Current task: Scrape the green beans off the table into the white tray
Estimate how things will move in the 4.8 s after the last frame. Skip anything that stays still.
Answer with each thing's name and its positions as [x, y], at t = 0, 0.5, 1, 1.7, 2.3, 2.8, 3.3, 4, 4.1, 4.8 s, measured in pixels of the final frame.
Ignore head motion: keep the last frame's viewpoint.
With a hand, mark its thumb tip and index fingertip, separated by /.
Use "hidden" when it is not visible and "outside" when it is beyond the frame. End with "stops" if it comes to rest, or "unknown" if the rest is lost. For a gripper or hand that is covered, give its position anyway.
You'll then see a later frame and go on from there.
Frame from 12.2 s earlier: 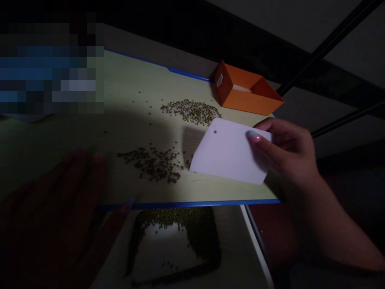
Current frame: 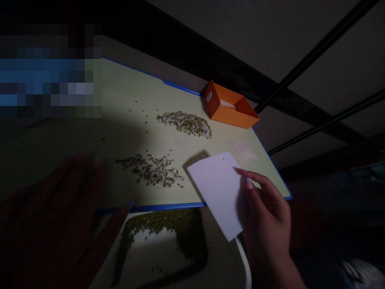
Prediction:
white plastic scraper: [219, 191] [208, 188] [216, 180] [247, 165] [250, 170] [247, 172] [245, 172] [246, 175] [245, 176] [253, 166]
right hand: [243, 184]/[240, 172] [233, 180]/[227, 172] [239, 175]/[233, 167] [268, 165]/[260, 157] [278, 173]/[266, 165] [273, 175]/[263, 166] [270, 174]/[261, 166] [269, 178]/[265, 170] [268, 178]/[265, 171] [273, 163]/[271, 157]

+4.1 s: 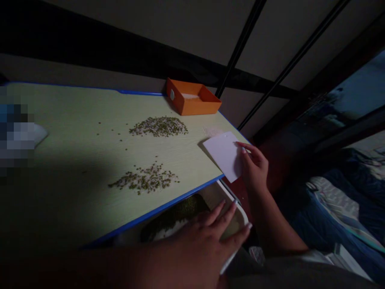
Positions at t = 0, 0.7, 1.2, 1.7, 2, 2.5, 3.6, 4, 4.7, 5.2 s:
white plastic scraper: [224, 154] [228, 144] [228, 142] [255, 159] [258, 161] [230, 153] [208, 159] [213, 158] [204, 165] [193, 170]
left hand: [231, 278]/[250, 229] [240, 271]/[258, 242] [217, 286]/[251, 239] [250, 253]/[244, 203] [246, 242]/[242, 195] [248, 254]/[243, 206] [247, 247]/[253, 210] [244, 259]/[250, 209] [246, 257]/[250, 210] [246, 253]/[250, 209]
right hand: [240, 149]/[237, 145] [240, 137]/[239, 132] [240, 136]/[237, 131] [275, 154]/[269, 147] [280, 157]/[274, 151] [250, 148]/[248, 138] [219, 143]/[217, 144] [224, 144]/[223, 144] [213, 150]/[210, 149] [201, 151]/[198, 151]

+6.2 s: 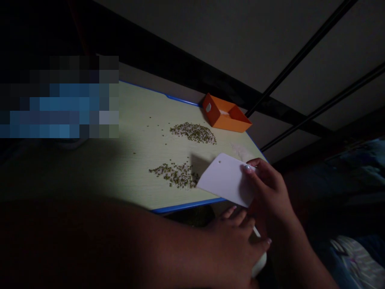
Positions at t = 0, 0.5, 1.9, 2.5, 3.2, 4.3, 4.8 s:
white plastic scraper: [226, 178] [233, 163] [226, 160] [229, 182] [250, 166] [235, 161] [232, 170]
left hand: outside/[271, 240] [257, 285]/[270, 241] [256, 285]/[270, 243] [264, 283]/[264, 243] [265, 279]/[271, 240] [259, 282]/[270, 242] [259, 280]/[270, 241]
right hand: [244, 166]/[246, 171] [245, 153]/[248, 159] [241, 151]/[243, 155] [249, 173]/[250, 177] [264, 158]/[264, 165] [250, 151]/[251, 156] [243, 157]/[245, 162]

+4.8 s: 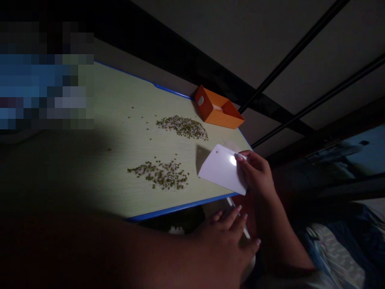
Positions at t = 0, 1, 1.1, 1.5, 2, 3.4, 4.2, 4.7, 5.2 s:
white plastic scraper: [224, 169] [217, 172] [214, 171] [222, 166] [216, 166] [213, 170] [213, 183] [214, 186] [218, 166]
left hand: [248, 285]/[260, 242] [253, 282]/[260, 245] [256, 287]/[261, 244] [255, 287]/[261, 243] [249, 282]/[259, 245] [250, 288]/[261, 244] [249, 283]/[261, 246] [254, 281]/[260, 243] [254, 272]/[260, 244]
right hand: [235, 156]/[237, 160] [229, 159]/[232, 163] [228, 158]/[230, 163] [235, 156]/[238, 162] [231, 154]/[233, 160] [225, 155]/[226, 160] [221, 164]/[222, 169] [231, 172]/[234, 175] [237, 154]/[239, 161]

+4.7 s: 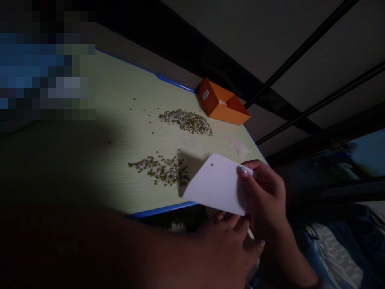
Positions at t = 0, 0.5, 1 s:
white plastic scraper: [218, 184] [222, 163] [225, 164]
left hand: [257, 282]/[264, 243] [257, 273]/[263, 244] [258, 275]/[264, 244]
right hand: [237, 169]/[239, 173] [244, 151]/[245, 159] [245, 152]/[247, 160]

